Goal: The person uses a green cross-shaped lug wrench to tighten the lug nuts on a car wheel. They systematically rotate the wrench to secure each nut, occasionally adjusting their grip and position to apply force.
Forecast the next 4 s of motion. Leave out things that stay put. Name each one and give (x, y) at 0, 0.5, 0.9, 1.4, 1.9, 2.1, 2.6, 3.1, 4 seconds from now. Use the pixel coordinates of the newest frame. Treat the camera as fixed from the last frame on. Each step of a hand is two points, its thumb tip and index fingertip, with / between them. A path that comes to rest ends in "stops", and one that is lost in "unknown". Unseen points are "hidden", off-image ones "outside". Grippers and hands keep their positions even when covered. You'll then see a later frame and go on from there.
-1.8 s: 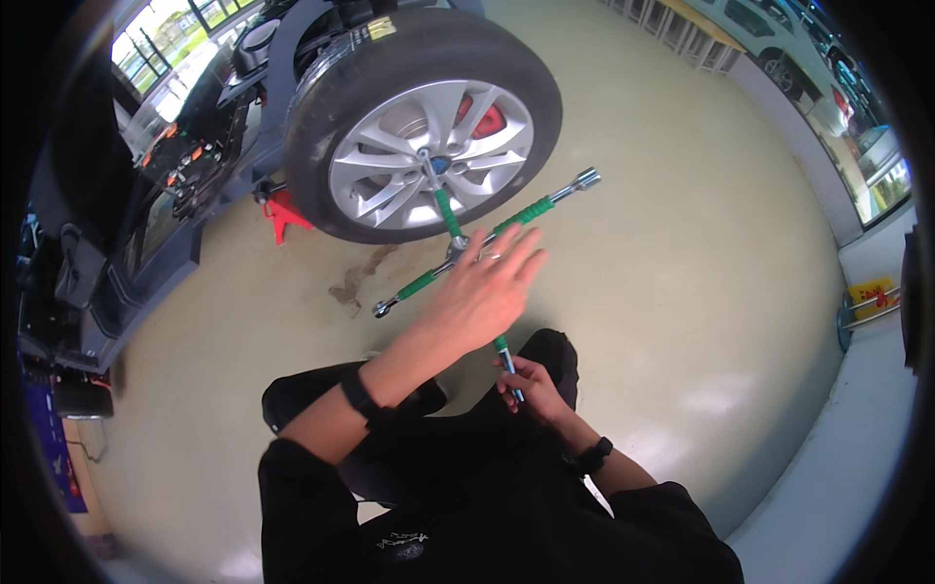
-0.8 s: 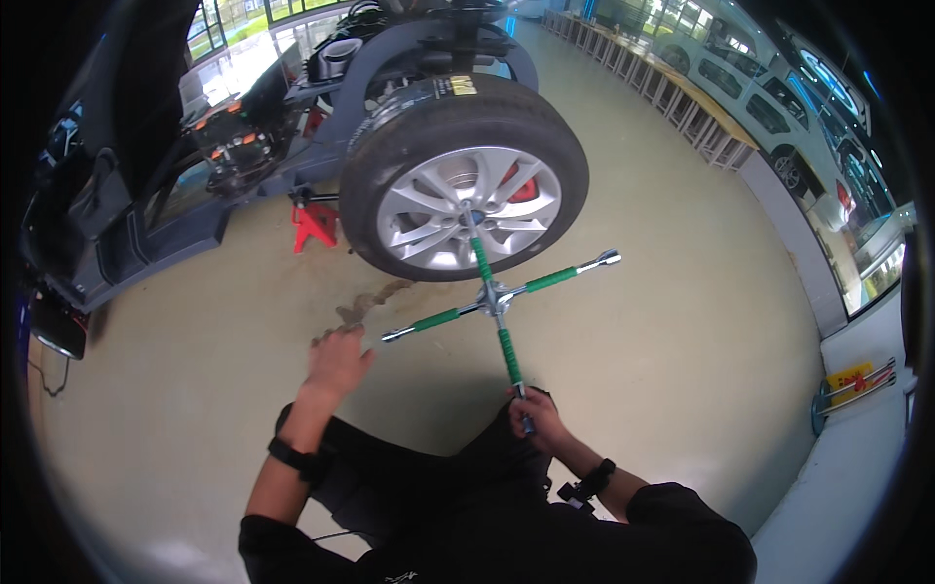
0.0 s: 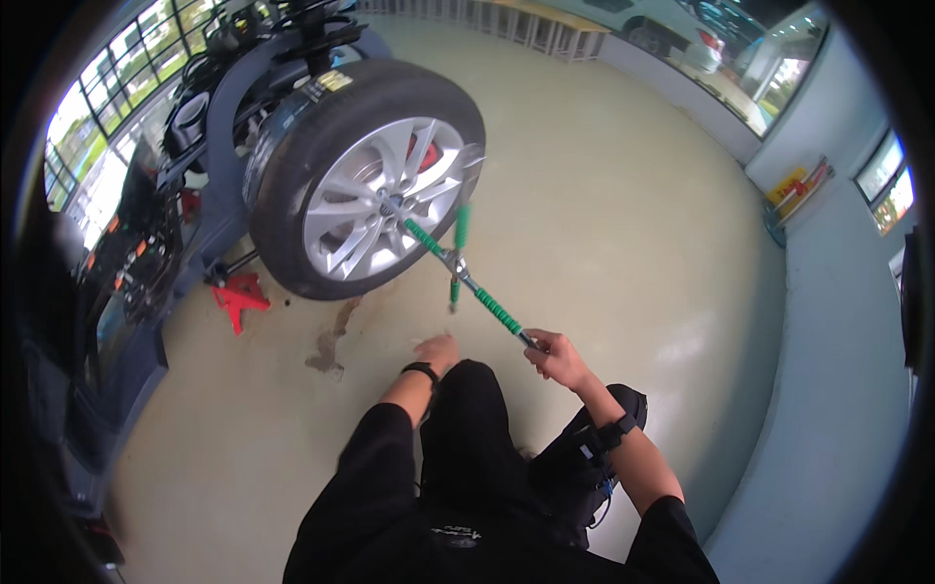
left hand: (453, 361)/(443, 345) (449, 330)/(457, 316) (463, 246)/(462, 229) (442, 376)/(435, 355) (388, 322)/(378, 279) (418, 346)/(400, 314) (429, 297)/(433, 260) (453, 239)/(480, 212) (448, 344)/(439, 331)
right hand: (524, 359)/(518, 344) (522, 362)/(526, 355) (515, 365)/(515, 359) (542, 349)/(528, 328) (522, 346)/(516, 346) (522, 348)/(513, 340) (525, 349)/(519, 335) (518, 350)/(512, 339) (511, 356)/(507, 346)

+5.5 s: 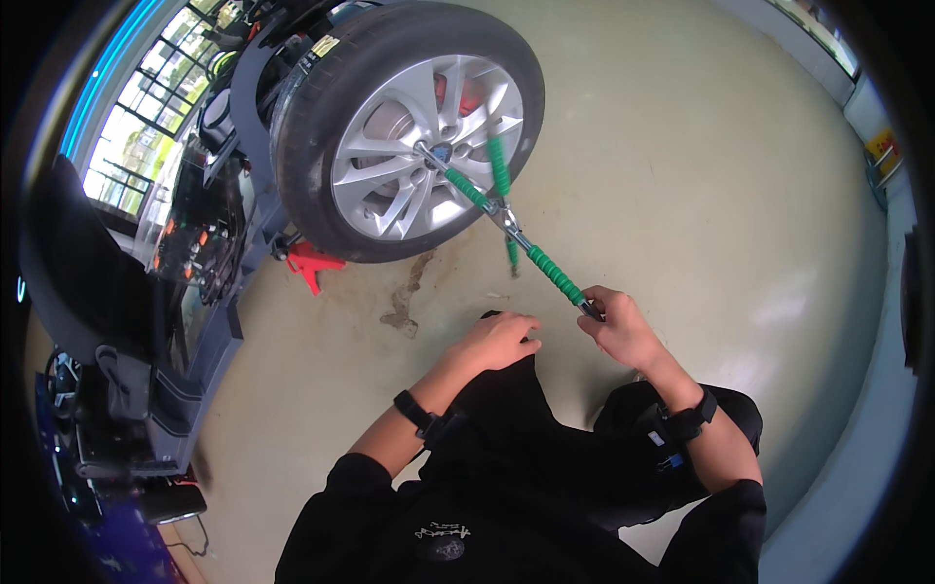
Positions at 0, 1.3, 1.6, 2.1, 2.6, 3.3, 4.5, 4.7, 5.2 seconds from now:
green cross-shaped lug wrench: (504, 218) (511, 230) (510, 225) (505, 226) (497, 234) (507, 223) (510, 228) (511, 232) (531, 252)
left hand: (537, 342)/(534, 326) (553, 216)/(560, 187) (557, 200)/(555, 190) (523, 200)/(526, 190) (510, 318)/(505, 302) (515, 328)/(512, 320) (487, 288)/(487, 280) (463, 219)/(472, 219) (526, 228)/(531, 236)
right hand: (585, 320)/(585, 306) (581, 316)/(577, 301) (582, 314)/(583, 313) (577, 316)/(580, 310) (568, 328)/(566, 317) (573, 315)/(570, 301) (567, 313)/(566, 303) (564, 313)/(568, 297) (581, 338)/(586, 327)

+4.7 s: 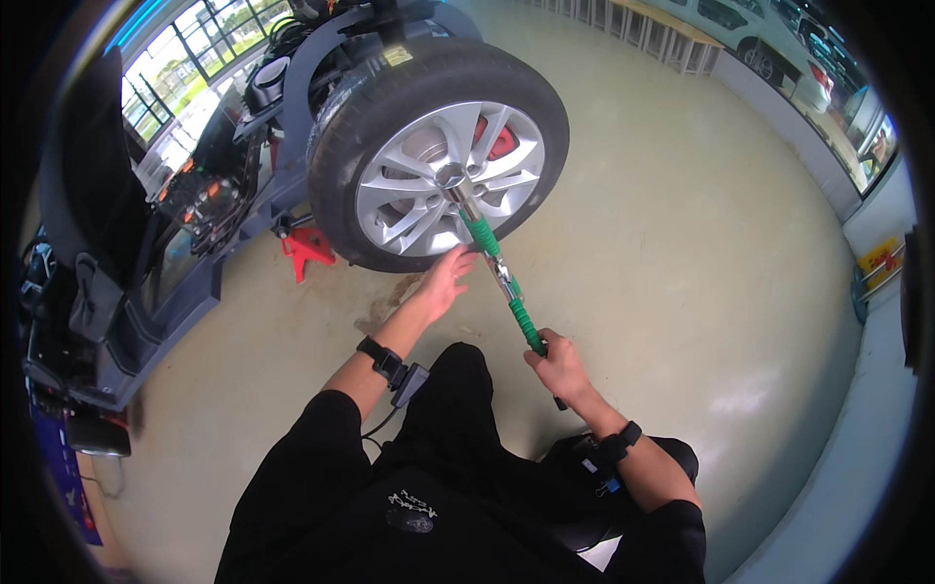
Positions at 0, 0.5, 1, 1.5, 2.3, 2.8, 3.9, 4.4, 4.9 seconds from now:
green cross-shaped lug wrench: (501, 273) (514, 295) (562, 334) (597, 383) (576, 330) (517, 296) (522, 253) stops
left hand: (462, 251)/(469, 252) (515, 273)/(517, 281) (563, 316)/(563, 327) (589, 367)/(586, 389) (561, 313)/(571, 330) (509, 268)/(515, 274) (508, 231)/(514, 233) (514, 262)/(527, 270) (429, 293)/(418, 283)
right hand: (531, 354)/(537, 342) (541, 380)/(547, 372) (552, 392)/(551, 395) (597, 383)/(589, 390) (559, 391)/(558, 376) (546, 410)/(549, 373) (563, 350)/(561, 316) (569, 337)/(566, 302) (564, 332)/(563, 294)

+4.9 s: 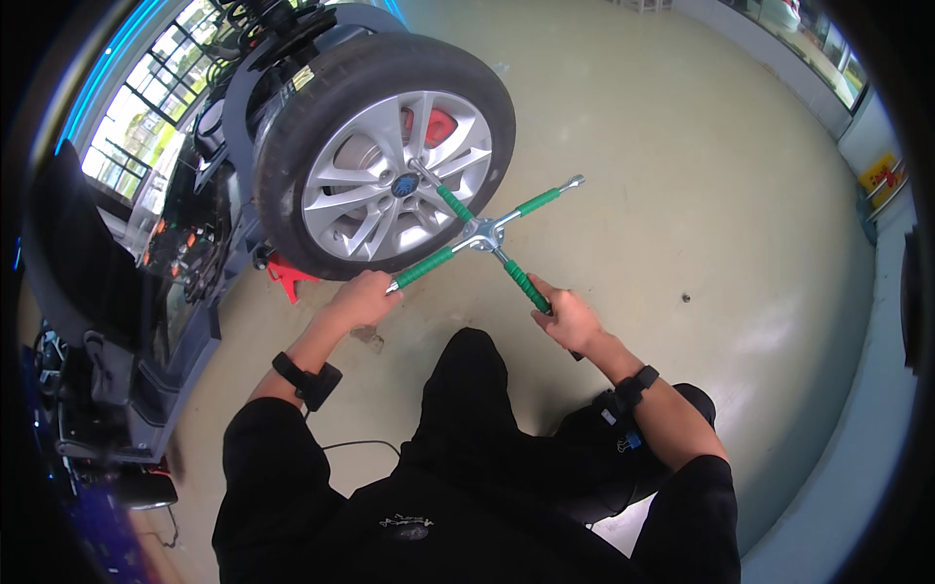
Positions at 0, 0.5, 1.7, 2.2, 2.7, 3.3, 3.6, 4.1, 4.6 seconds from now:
green cross-shaped lug wrench: (484, 234) (485, 242) (480, 258) (495, 274) (490, 281) (494, 279) (498, 272) (494, 253) (475, 244)
left hand: (395, 300)/(383, 292) (400, 304)/(386, 304) (404, 319)/(382, 327) (424, 326)/(399, 338) (410, 341)/(402, 349) (418, 347)/(412, 353) (432, 344)/(430, 345) (510, 293)/(498, 272) (490, 217)/(459, 168)
right hand: (538, 314)/(531, 274) (531, 316)/(524, 296) (565, 187)/(562, 199) (588, 204)/(587, 206) (584, 210)/(587, 209) (594, 194)/(594, 193) (597, 168)/(596, 172) (460, 158)/(464, 171) (554, 328)/(574, 317)

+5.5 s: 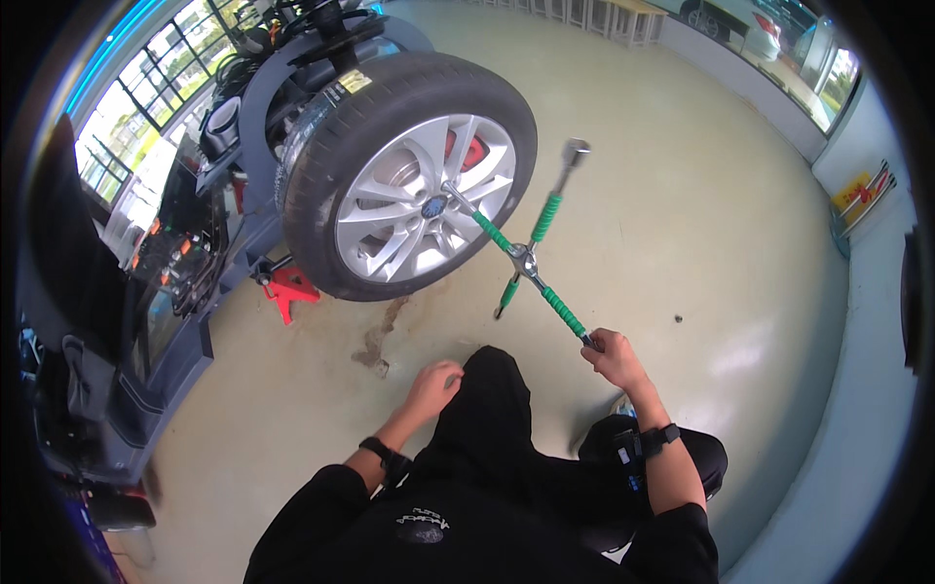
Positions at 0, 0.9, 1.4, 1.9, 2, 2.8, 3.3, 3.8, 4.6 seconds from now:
left hand: (455, 381)/(461, 373) (495, 407)/(497, 391) (485, 310)/(492, 272) (612, 202)/(623, 171) (588, 184)/(593, 171) (524, 397)/(513, 384) (581, 317)/(580, 293) (577, 179)/(584, 155) (556, 378)/(546, 361)
right hand: (585, 351)/(591, 347) (582, 361)/(590, 358) (574, 357)/(579, 351) (576, 355)/(570, 352) (568, 352)/(562, 351) (574, 360)/(561, 351) (590, 353)/(575, 340) stops

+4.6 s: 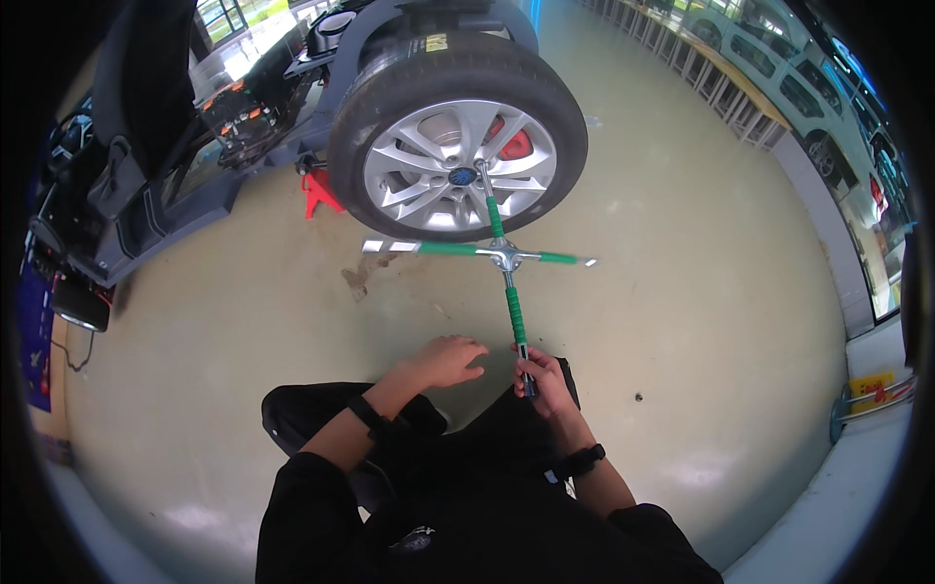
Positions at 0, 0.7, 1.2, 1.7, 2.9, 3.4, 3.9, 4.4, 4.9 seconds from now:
green cross-shaped lug wrench: (504, 255) (506, 255) (514, 258) (508, 252) (497, 257) (509, 264) (533, 300) (602, 419) (592, 447)
left hand: (481, 371)/(483, 353) (595, 267)/(606, 250) (588, 222)/(603, 200) (475, 199)/(477, 192) (473, 364)/(474, 356) (499, 275)/(488, 259) (535, 307)/(519, 301) (593, 425)/(584, 416) (592, 450)/(585, 446)
right hand: (518, 362)/(512, 349) (517, 361)/(511, 346) (520, 363)/(519, 339) (514, 368)/(511, 350) (503, 355)/(498, 345) (523, 357)/(525, 343) (540, 389)/(541, 381) (585, 491)/(583, 487) (588, 497)/(587, 498)

